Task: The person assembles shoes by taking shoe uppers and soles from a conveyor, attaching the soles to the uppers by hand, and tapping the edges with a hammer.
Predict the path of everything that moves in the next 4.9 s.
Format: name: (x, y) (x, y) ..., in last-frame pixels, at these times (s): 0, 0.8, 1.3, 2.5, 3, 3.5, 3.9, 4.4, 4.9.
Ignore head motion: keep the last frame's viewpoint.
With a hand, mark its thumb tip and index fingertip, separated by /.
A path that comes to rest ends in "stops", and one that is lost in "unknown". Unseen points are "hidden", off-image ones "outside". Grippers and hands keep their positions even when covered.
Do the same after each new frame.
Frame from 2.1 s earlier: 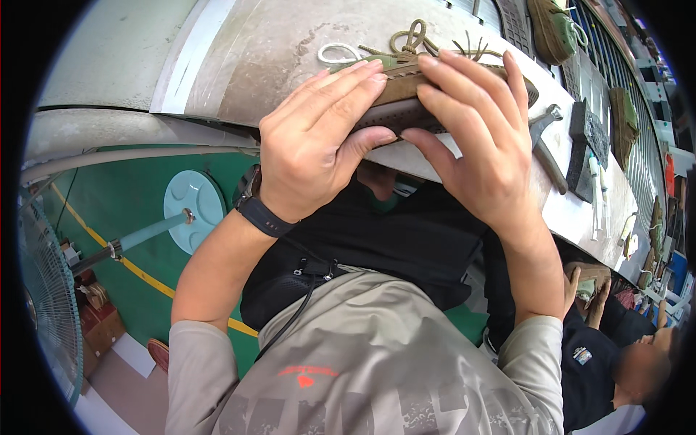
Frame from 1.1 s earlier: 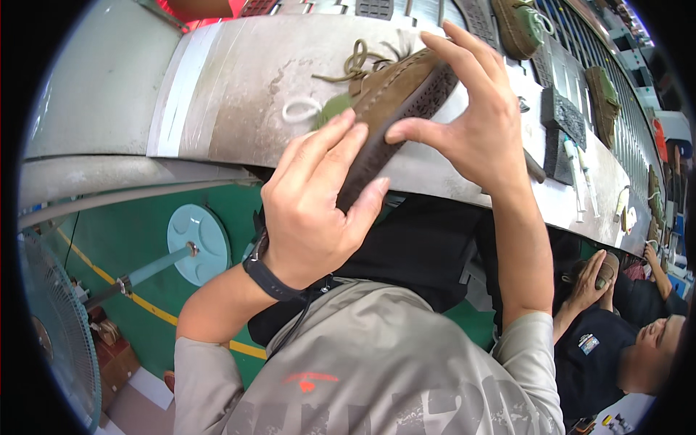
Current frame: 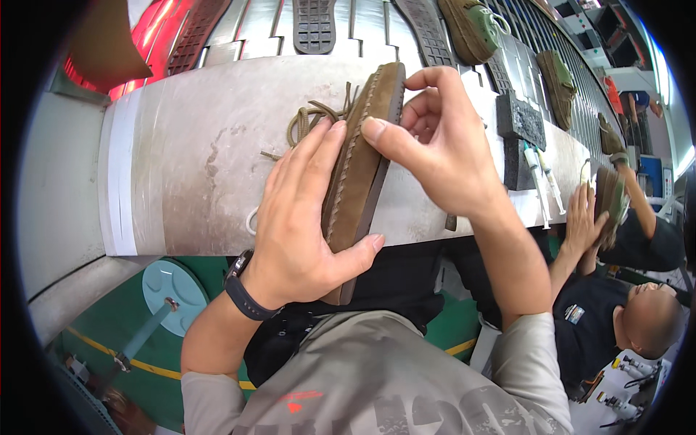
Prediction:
brown laced shoe with dark sole: (357, 174) (359, 192) (350, 315) (377, 310) (371, 198) (383, 200) (383, 201) (338, 190) (360, 201)
cobbler's hammer: (490, 182) (490, 182) (490, 182) (490, 182) (490, 182) (490, 182) (490, 182) (490, 182) (450, 288)
left hand: (370, 234)/(341, 123) (380, 212)/(349, 100) (373, 351)/(334, 239) (388, 328)/(352, 231) (386, 221)/(353, 111) (387, 221)/(361, 118) (393, 222)/(366, 122) (382, 172)/(313, 96) (382, 168)/(327, 97)
right hand: (374, 125)/(414, 85) (434, 96)/(423, 73) (413, 270)/(350, 219) (377, 211)/(364, 209) (384, 49)/(363, 88) (351, 98)/(368, 97) (345, 132)/(377, 79) (459, 117)/(465, 97) (440, 249)/(440, 224)

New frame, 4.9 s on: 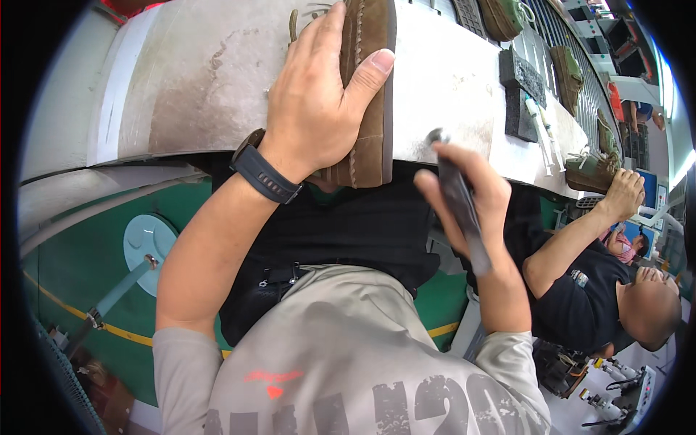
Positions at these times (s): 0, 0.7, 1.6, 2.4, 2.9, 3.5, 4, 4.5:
brown laced shoe with dark sole: (364, 98) (365, 70) (358, 59) (386, 67) (334, 91) (352, 103) (365, 105) (347, 94)
cobbler's hammer: (459, 201) (478, 151) (523, 79) (513, 16) (489, 55) (486, 95) (491, 111) (458, 103)
left hand: (392, 57)/(344, 3) (379, 60)/(342, 12) (368, 51)/(348, 4) (404, 73)/outside (338, 111)/(358, 11) (319, 155)/(363, 41) (325, 155)/(374, 39) (319, 146)/(364, 26)
right hand: (444, 174)/(446, 142) (441, 161)/(439, 130) (446, 78)/(446, 52) outside (464, 25)/(438, 25) (460, 82)/(440, 73) (453, 99)/(447, 78) (446, 111)/(432, 87)

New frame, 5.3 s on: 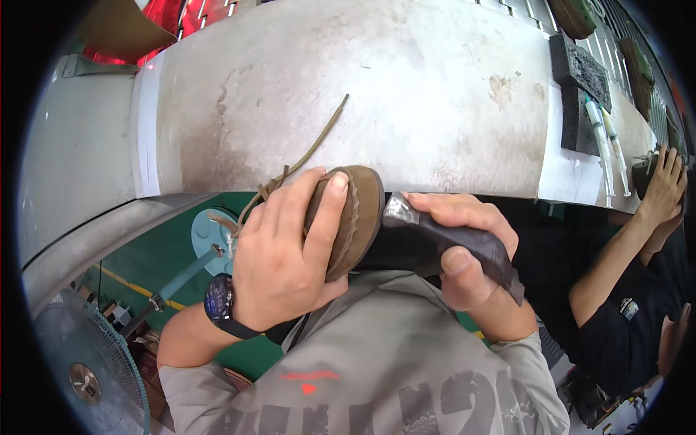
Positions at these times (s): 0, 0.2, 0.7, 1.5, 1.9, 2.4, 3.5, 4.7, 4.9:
brown laced shoe with dark sole: (346, 223) (354, 226) (258, 183) (301, 168) (297, 168) (338, 145) (322, 141) (329, 118) (273, 19)
cobbler's hammer: (462, 241) (465, 248) (511, 154) hidden (551, 384) (504, 258) (502, 184) (404, 19) hidden
left hand: (330, 254)/(347, 168) (328, 259)/(346, 174) (314, 296)/(141, 96) (461, 288)/(553, 282) (425, 272)/(455, 270) (370, 236)/(401, 144) (357, 236)/(354, 72) (297, 84)/(225, 25) unknown
right hand: (438, 250)/(433, 208) (443, 249)/(442, 205) (502, 137)/(455, 111) outside/(610, 354) (485, 413)/(501, 340) (498, 252)/(478, 223) (430, 202)/(431, 126) outside/(333, 5) unknown

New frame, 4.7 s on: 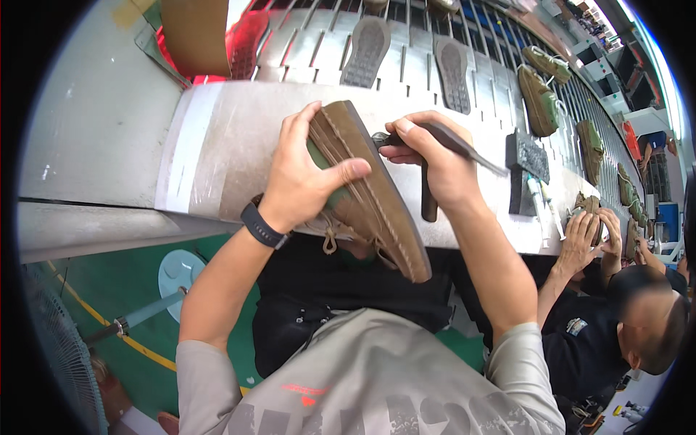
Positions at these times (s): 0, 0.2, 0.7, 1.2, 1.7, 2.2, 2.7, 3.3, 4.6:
brown laced shoe with dark sole: (364, 194) (400, 131) (482, 245) (481, 266) (343, 86) (305, 33) (318, 29) stops
cobbler's hammer: (437, 144) (527, 143) (615, 282) (596, 300) (443, 178) (444, 170) stops
brown shoe upper on green last: (444, 4) (444, 4) (444, 4) (444, 4) (444, 4) (444, 4) (444, 4) (437, 5) (301, 179)
dark rubber sole: (452, 74) (452, 74) (452, 74) (452, 74) (452, 74) (452, 74) (463, 76) outside (392, 174)
left hand: (369, 167)/(316, 101) (418, 176)/(382, 12) (448, 274)/(505, 172) (434, 301)/(485, 226) (325, 133)/(338, 18) (316, 76)/(312, 56) (299, 167)/(316, 157) (303, 216)/(295, 200) (291, 232)/(336, 203)
right hand: (408, 117)/(399, 123) (531, 123)/(496, 100) (609, 304)/(576, 223) (583, 347)/(572, 269) (458, 195)/(454, 157) (451, 106)/(461, 93) (457, 78)/(479, 79) (435, 9)/outside (392, 167)/(381, 167)

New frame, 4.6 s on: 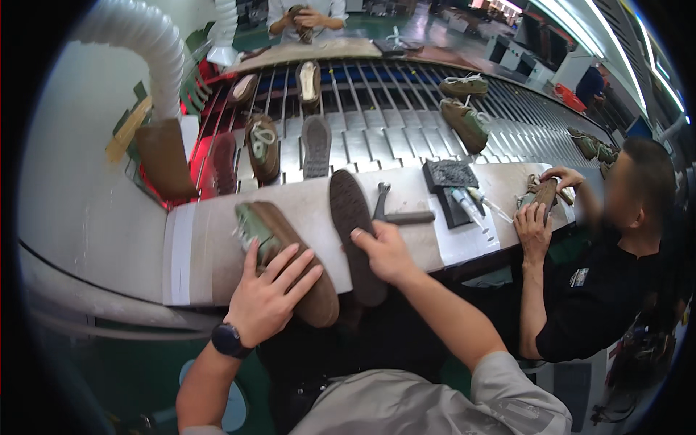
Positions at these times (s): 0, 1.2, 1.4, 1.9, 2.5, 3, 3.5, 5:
brown shoe upper on green last: (288, 259) (265, 226) (266, 225) (278, 232) (269, 208) (276, 205) (273, 221) (285, 234)
dark rubber sole: (356, 234) (360, 238) (360, 239) (344, 256) (292, 250) (296, 247) (303, 267) (323, 220)
left hand: (291, 299)/(316, 266) (206, 165)/(212, 137) (219, 155)/(232, 130) (274, 184)/(289, 147) (305, 274)/(303, 173) (312, 279)/(308, 177) (290, 215)/(310, 194) (285, 173)/(306, 130)
right hand: (353, 228)/(346, 231) (400, 201)/(347, 211) (398, 202)/(346, 213) (350, 287)/(330, 259) (327, 283)/(309, 263) (329, 284)/(310, 263) (332, 285)/(316, 269) (348, 217)/(326, 210)

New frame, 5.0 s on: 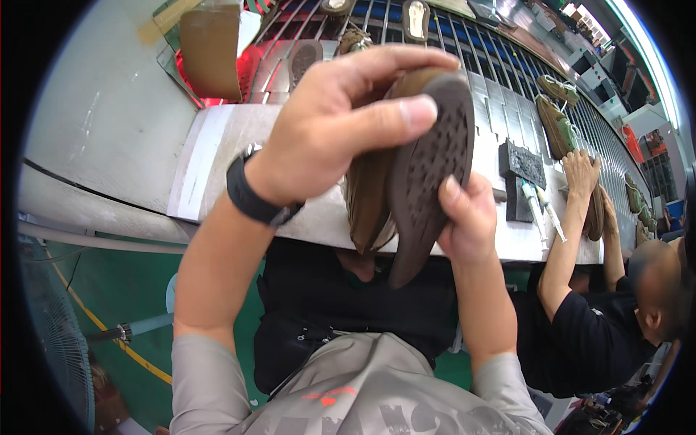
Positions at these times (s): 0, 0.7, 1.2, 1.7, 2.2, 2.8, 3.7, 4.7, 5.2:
brown shoe upper on green last: (375, 174) (298, 206) (283, 204) (292, 211) (342, 152) (328, 198) (276, 215) (267, 213) (286, 211)
dark rubber sole: (432, 174) (292, 253) (276, 246) (283, 255) (383, 149) (322, 218) (293, 224) (280, 221) (294, 187)
left hand: (426, 97)/(443, 59) (208, 216)/(245, 189) (236, 230)/(227, 185) (268, 213)/(226, 193) (336, 223)/(305, 133) (296, 233)/(306, 181) (319, 275)/(269, 177) (299, 261)/(260, 176) (249, 137)/(289, 145)
right hand: (447, 178)/(414, 158) (328, 277)/(342, 265) (319, 257)/(333, 247) (314, 266)/(329, 254) (419, 137)/(394, 143) (354, 259)/(371, 248) (295, 262)/(295, 207) (290, 254)/(278, 217) (295, 217)/(271, 166)

